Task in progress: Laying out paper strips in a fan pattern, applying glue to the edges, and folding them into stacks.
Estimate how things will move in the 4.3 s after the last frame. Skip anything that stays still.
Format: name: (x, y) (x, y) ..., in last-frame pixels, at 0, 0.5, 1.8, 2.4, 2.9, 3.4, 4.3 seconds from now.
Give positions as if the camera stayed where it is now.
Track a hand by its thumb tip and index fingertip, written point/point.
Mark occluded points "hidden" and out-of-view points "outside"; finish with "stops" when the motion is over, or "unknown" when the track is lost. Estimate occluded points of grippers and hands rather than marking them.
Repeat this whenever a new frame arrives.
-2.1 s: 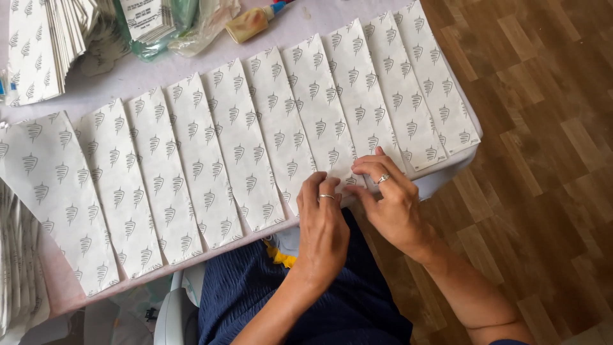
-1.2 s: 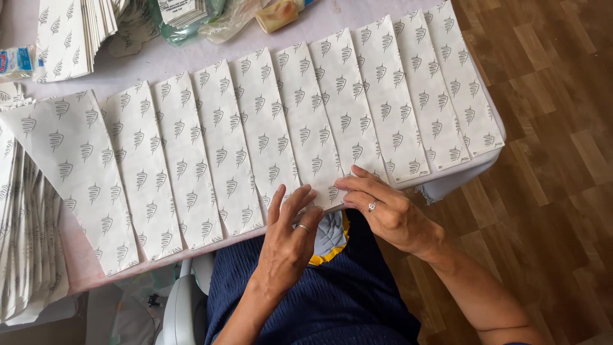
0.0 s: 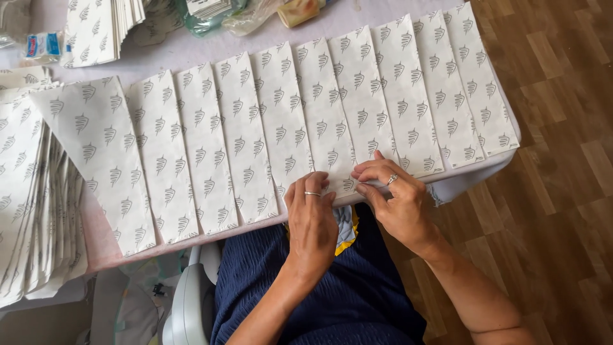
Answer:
left hand: (332, 192)/(327, 178) (293, 217)/(291, 204) (305, 200)/(285, 189) (249, 228)/(244, 216) (246, 223)/(244, 224) (245, 219)/(235, 216) (203, 241)/(192, 228)
right hand: (354, 184)/(357, 182) (314, 208)/(310, 194) (309, 197)/(309, 194) (271, 218)/(267, 206) (263, 214)/(270, 217) (259, 211)/(268, 209) (227, 229)/(217, 221)

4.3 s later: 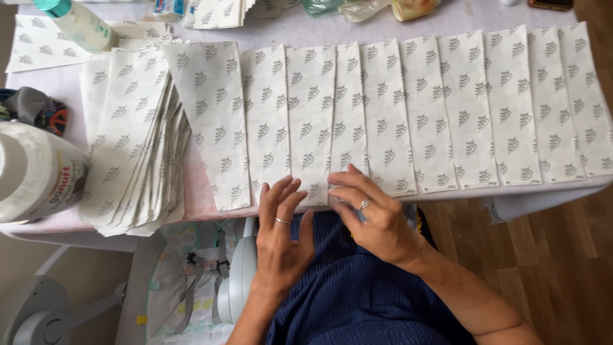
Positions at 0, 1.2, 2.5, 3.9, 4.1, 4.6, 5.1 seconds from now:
left hand: (306, 209)/(305, 194) (301, 197)/(293, 198) (258, 207)/(255, 195) (251, 198)/(243, 189) (247, 207)/(243, 197) (214, 214)/(212, 213) (215, 205)/(202, 206)
right hand: (333, 200)/(329, 191) (315, 194)/(321, 188) (276, 205)/(274, 198) (277, 196)/(280, 194) (275, 200)/(271, 193) (236, 210)/(237, 208) (237, 203)/(241, 201)

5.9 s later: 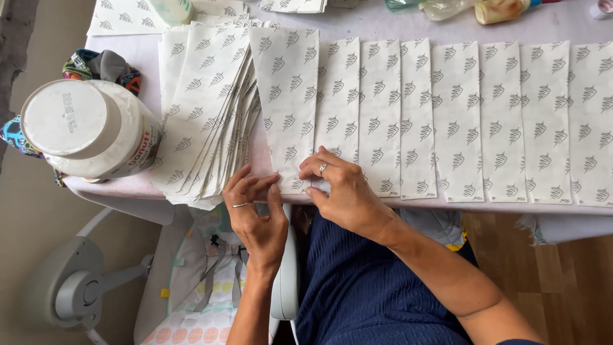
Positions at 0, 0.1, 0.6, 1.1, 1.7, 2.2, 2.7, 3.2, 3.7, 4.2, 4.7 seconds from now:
bunch of printed white paper sleeves: (466, 123) (466, 123) (466, 123) (466, 123) (466, 123) (466, 123) (466, 123) (466, 122) (432, 114) (423, 119) (434, 116)
left hand: (272, 183)/(261, 182) (272, 184)/(264, 182) (337, 215)/(333, 219) (431, 232)/(427, 225) (418, 231)/(420, 224) (421, 234)/(412, 232) (395, 252)/(412, 248) (343, 140)/(322, 96) (459, 138)/(417, 95) (467, 120)/(401, 100) (452, 113)/(401, 111)
right hand: (304, 190)/(302, 179) (297, 192)/(301, 179) (381, 256)/(376, 239) (439, 236)/(436, 224) (441, 239)/(442, 229) (449, 238)/(459, 242) outside outside (477, 151)/(498, 111) (436, 140)/(466, 117) (443, 129)/(488, 45)

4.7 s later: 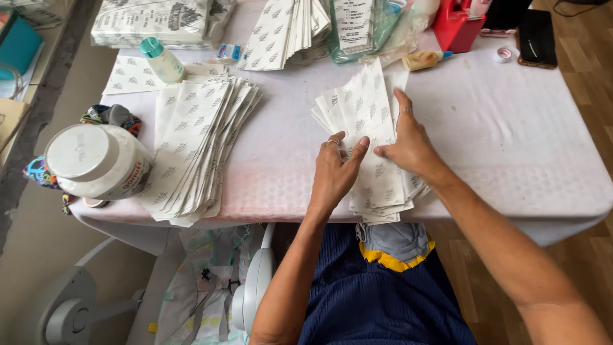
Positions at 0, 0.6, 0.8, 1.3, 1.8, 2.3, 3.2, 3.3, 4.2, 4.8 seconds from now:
bunch of printed white paper sleeves: (372, 142) (321, 125) (326, 130) (346, 133) (363, 164) (358, 163) (358, 167) (357, 168) (353, 171) (348, 172)
left hand: (367, 136)/(341, 139) (330, 141)/(311, 132) (334, 143)/(312, 133) (351, 145)/(330, 140) (308, 175)/(279, 146) (338, 181)/(305, 137) (342, 179)/(308, 136) (343, 178)/(310, 136) (338, 173)/(317, 141) (332, 168)/(318, 148)
right hand: (375, 151)/(396, 86) (371, 128)/(368, 125) (378, 133)/(373, 125) (382, 176)/(426, 122) (438, 152)/(445, 147) (481, 146)/(455, 123) (501, 153)/(480, 127) (478, 151)/(473, 138) (464, 156)/(459, 143) (441, 174)/(450, 152)

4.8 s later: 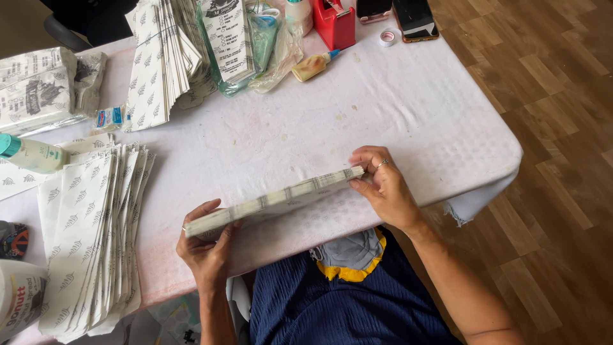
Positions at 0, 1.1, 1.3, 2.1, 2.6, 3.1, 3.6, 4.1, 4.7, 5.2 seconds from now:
bunch of printed white paper sleeves: (275, 202) outside outside outside (265, 327) (235, 134) (219, 28) (220, 27) (223, 34) (237, 72)
tapered leaf-print paper sleeve: hidden hidden hidden hidden hidden (91, 217) (128, 203) (130, 205) (203, 187) (228, 178)
tapered leaf-print paper sleeve: hidden hidden hidden hidden hidden hidden hidden hidden (195, 194) (196, 208)
left hand: (238, 220)/(216, 204) outside outside outside (210, 327)/(186, 301) (105, 232)/(78, 224) (151, 223)/(112, 210) (157, 223)/(116, 210) (210, 208)/(189, 184) (233, 191)/(225, 180)
right hand: (352, 186)/(351, 162) (389, 322)/(392, 332) outside outside (293, 285)/(257, 277) outside (253, 47)/(239, 55) (245, 41)/(241, 50) (232, 77)/(230, 65) (245, 197)/(242, 190)

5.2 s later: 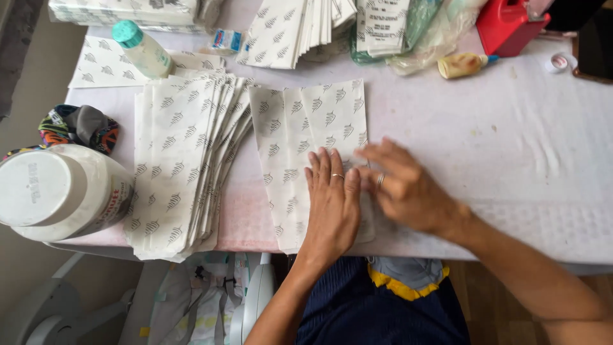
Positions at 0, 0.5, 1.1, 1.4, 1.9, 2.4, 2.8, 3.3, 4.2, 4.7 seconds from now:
tapered leaf-print paper sleeve: (341, 153) (399, 164) (403, 170) (403, 170) (408, 171) (521, 169) (528, 168) (528, 168) (531, 160) outside
tapered leaf-print paper sleeve: (302, 158) (323, 166) (323, 166) (323, 166) (323, 166) (435, 162) (447, 167) (447, 167) (474, 168) (596, 167)
left hand: (356, 173)/(335, 154) (393, 250)/(400, 241) (402, 256)/(405, 250) (408, 248)/(407, 243) (354, 243)/(367, 223) (431, 243)/(459, 219) (441, 260)/(444, 250) (441, 252)/(440, 250) (445, 245)/(466, 222) (567, 245)/(578, 223)
right hand: (357, 181)/(355, 172) (413, 238)/(411, 221) (416, 255)/(419, 252) (413, 249)/(421, 250) (414, 249)/(406, 236) (511, 244)/(506, 226) (452, 258)/(455, 250) (456, 251)/(461, 254) (520, 244)/(524, 229) outside

